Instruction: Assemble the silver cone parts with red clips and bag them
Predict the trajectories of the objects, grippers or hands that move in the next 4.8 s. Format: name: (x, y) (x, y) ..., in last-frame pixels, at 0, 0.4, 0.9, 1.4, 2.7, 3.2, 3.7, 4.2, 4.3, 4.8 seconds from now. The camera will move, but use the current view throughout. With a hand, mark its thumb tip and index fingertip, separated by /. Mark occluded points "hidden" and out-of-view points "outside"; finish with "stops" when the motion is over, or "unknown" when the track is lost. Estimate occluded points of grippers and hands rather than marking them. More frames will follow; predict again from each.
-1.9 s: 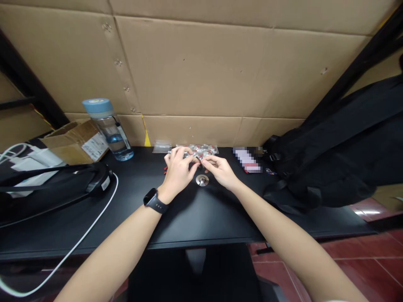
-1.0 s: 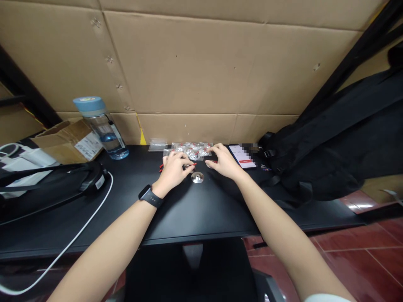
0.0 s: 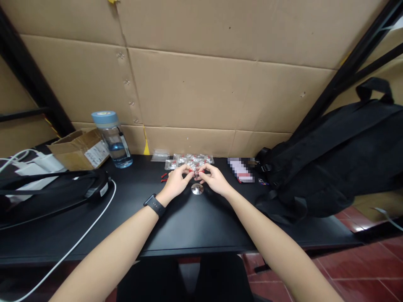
silver cone with red clip: (193, 172) (192, 172) (203, 168) (206, 167) (201, 190) (206, 184) (203, 181) (199, 180) (198, 180) (194, 181)
silver cone with red clip: (198, 173) (197, 172) (205, 169) (209, 167) (205, 189) (208, 184) (206, 181) (202, 180) (202, 180) (198, 181)
silver cone part: (197, 189) (197, 189) (197, 189) (197, 189) (202, 206) (205, 214) stops
small clear plastic bag: (160, 155) (160, 155) (160, 155) (161, 153) (188, 177) (197, 181) (193, 182) stops
left hand: (195, 173)/(194, 173) (194, 173)/(194, 173) (164, 163)/(164, 162) (155, 152)/(158, 152) (185, 183)/(185, 180) (197, 188)/(194, 181) (196, 191)/(194, 181) (196, 191)/(194, 179) (196, 189)/(193, 179) (191, 189)/(192, 180)
right hand: (198, 173)/(200, 174) (197, 175)/(195, 168) (199, 175)/(199, 164) (202, 174)/(202, 163) (200, 203)/(193, 192) (201, 194)/(205, 188) (198, 190)/(199, 184) (196, 185)/(197, 182) stops

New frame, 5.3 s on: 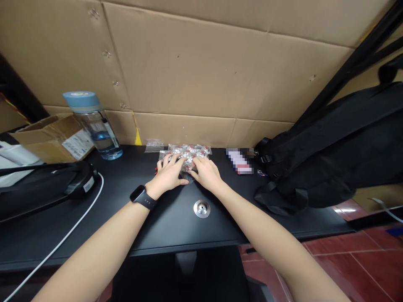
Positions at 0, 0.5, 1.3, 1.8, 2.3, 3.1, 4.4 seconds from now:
silver cone part: (201, 209) (201, 209) (201, 209) (201, 209) (201, 209) (201, 209) (198, 189)
small clear plastic bag: (187, 174) (186, 175) (185, 167) (187, 172) (186, 165) (186, 166) (179, 160)
left hand: (187, 182)/(188, 160) (183, 176)/(188, 163) (178, 173)/(176, 174) (179, 170)/(181, 169) (178, 166)/(182, 161) (179, 169)/(178, 160) (160, 172)/(161, 172)
right hand: (190, 171)/(193, 168) (189, 173)/(190, 173) (193, 170)/(194, 172) (190, 178)/(188, 172) (192, 170)/(188, 162) (191, 171)/(192, 163) (199, 197)/(196, 191)

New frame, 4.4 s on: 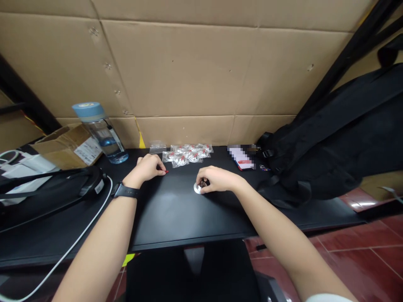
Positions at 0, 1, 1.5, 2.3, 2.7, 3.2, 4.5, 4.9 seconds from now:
silver cone part: (201, 186) (207, 179) (197, 163) (194, 162) (193, 160) (193, 161) (187, 177) (187, 177)
small red clip: (165, 171) (186, 168) (190, 163) (190, 160) hidden hidden (186, 176) (186, 176)
small red clip: hidden hidden (160, 169) (160, 169) (160, 169) (160, 169) (158, 168) (169, 165)
left hand: (164, 173)/(165, 172) (185, 169)/(186, 170) (192, 164)/(191, 166) (189, 163)/(190, 163) (190, 162)/(190, 162) (191, 162)/(192, 159) (159, 169)/(158, 170) (165, 164)/(165, 167)
right hand: (202, 194)/(199, 188) (208, 190)/(198, 181) (196, 171)/(191, 157) (192, 170)/(189, 157) (194, 160)/(191, 165) (194, 164)/(195, 166) (208, 188)/(202, 176) (204, 183)/(201, 173)

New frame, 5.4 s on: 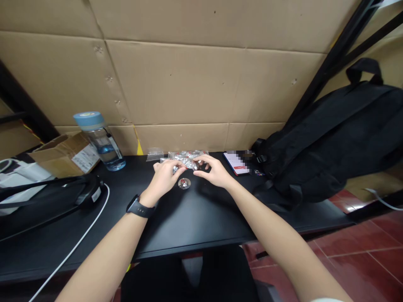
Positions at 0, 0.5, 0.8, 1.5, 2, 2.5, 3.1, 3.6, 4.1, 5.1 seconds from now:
silver cone part: (184, 183) (184, 183) (184, 183) (184, 183) (184, 183) (185, 182) (187, 168) (187, 172) (190, 174) (209, 168)
silver cone part: (198, 166) (193, 166) (191, 167) (191, 165) (191, 174) (197, 181) (196, 168) (191, 171) (195, 174) (211, 169)
small red clip: (186, 167) (188, 165) (189, 167) (191, 171) (193, 174) (198, 178) hidden hidden hidden hidden
small clear plastic bag: (156, 154) (156, 154) (156, 154) (156, 154) (156, 154) (156, 154) (156, 154) (156, 154) (155, 155) (200, 179)
left hand: (185, 168)/(185, 170) (188, 167)/(189, 168) (188, 167)/(189, 167) (189, 166)/(188, 168) (187, 173)/(188, 169) (183, 179)/(184, 183) (184, 169)/(184, 171) (188, 171)/(187, 173) (165, 163)/(166, 165) (195, 189)/(197, 189)
right hand: (194, 174)/(193, 163) (188, 175)/(190, 160) (189, 172)/(191, 164) (192, 169)/(193, 172) (196, 173)/(196, 175) (199, 181)/(198, 179) (194, 167)/(197, 169) (190, 169)/(191, 164) (188, 179)/(188, 169) (205, 177)/(203, 168)

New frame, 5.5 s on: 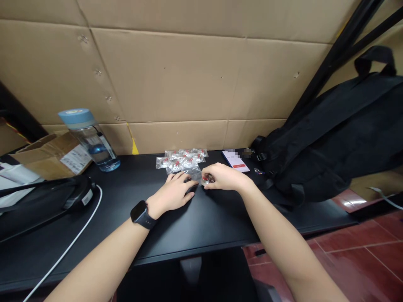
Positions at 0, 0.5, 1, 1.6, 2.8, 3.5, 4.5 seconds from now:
silver cone part: (206, 178) (202, 182) (195, 179) (191, 175) hidden hidden hidden
small clear plastic bag: (195, 174) (194, 179) (192, 181) (190, 177) (182, 167) (187, 175) (187, 176)
left hand: (193, 193)/(199, 185) (190, 198)/(200, 190) (187, 196)/(199, 192) (189, 194)/(191, 182) (178, 176)/(180, 160) (180, 173)/(181, 177) (182, 175)/(182, 178)
right hand: (206, 188)/(205, 182) (206, 189)/(202, 183) (196, 180)/(196, 174) (197, 186)/(193, 181) (187, 178)/(185, 170) (191, 172)/(191, 176) (195, 172)/(195, 173)

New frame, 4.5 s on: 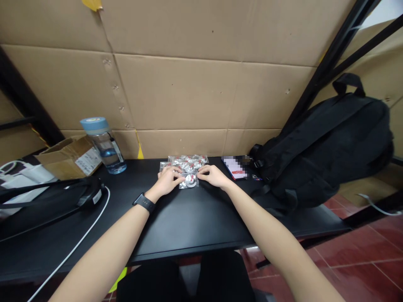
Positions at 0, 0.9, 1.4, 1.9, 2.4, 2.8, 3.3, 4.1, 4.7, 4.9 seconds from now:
small clear plastic bag: (190, 180) (192, 177) (201, 178) (202, 175) hidden hidden hidden hidden hidden hidden
left hand: (185, 178)/(184, 182) (186, 176)/(186, 180) (194, 191)/(199, 181) (190, 187)/(195, 177) (166, 179)/(165, 175) (164, 190)/(163, 179) (163, 190)/(162, 180) (163, 187)/(162, 177) (174, 169)/(175, 164) (180, 170)/(180, 162)
right hand: (197, 176)/(197, 177) (195, 173)/(199, 168) (205, 174)/(201, 172) (205, 182)/(203, 177) (202, 178)/(199, 170) (205, 187)/(207, 176) (207, 185)/(207, 177) (207, 181)/(207, 172) (202, 168)/(200, 164) (194, 169)/(198, 166)

